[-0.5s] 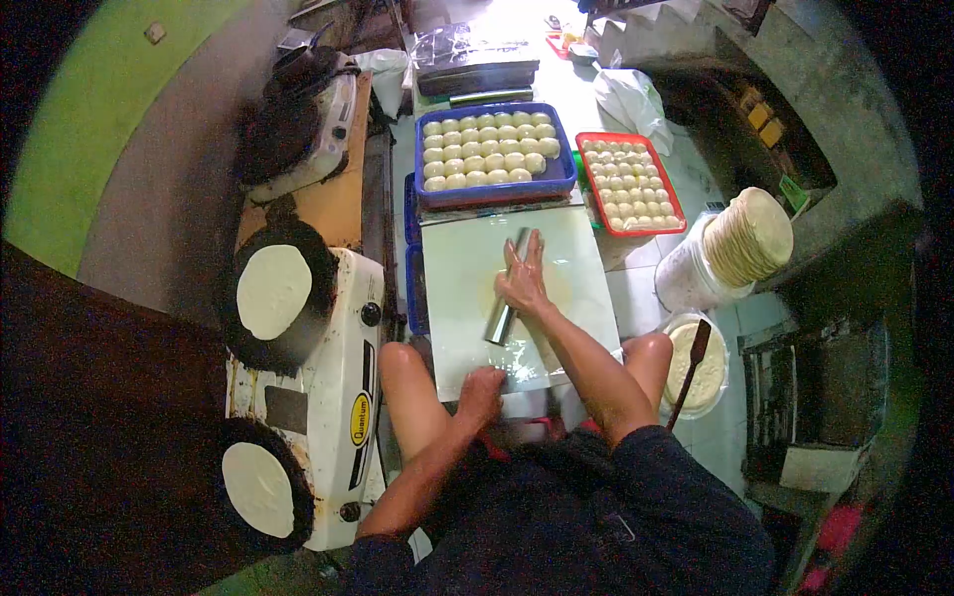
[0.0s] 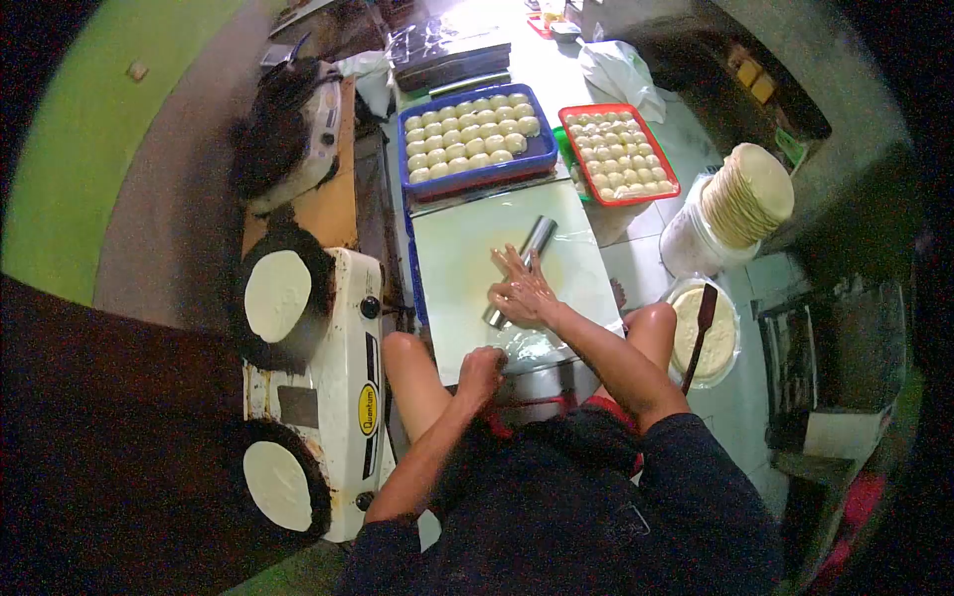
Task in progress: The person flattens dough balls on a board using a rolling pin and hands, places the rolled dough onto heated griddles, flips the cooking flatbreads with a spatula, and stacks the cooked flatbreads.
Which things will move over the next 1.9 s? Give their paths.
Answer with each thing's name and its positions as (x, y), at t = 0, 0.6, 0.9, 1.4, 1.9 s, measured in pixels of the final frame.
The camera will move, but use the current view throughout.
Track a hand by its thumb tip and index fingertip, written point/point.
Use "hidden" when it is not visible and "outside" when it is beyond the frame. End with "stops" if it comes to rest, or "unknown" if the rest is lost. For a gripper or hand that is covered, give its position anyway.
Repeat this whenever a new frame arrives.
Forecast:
steel rolling pin: (520, 273) (494, 206) stops
long dark wooden spatula: (699, 340) (699, 340) (698, 350) (664, 282) (331, 469)
left hand: (496, 372)/(500, 364) (515, 328)/(508, 306) (540, 273)/(523, 240) (461, 316)/(437, 294) (385, 455)/(379, 446)
right hand: (499, 301)/(494, 290) (494, 216)/(493, 187) (685, 323)/(720, 302) (670, 347)/(677, 328) (368, 461)/(349, 460)

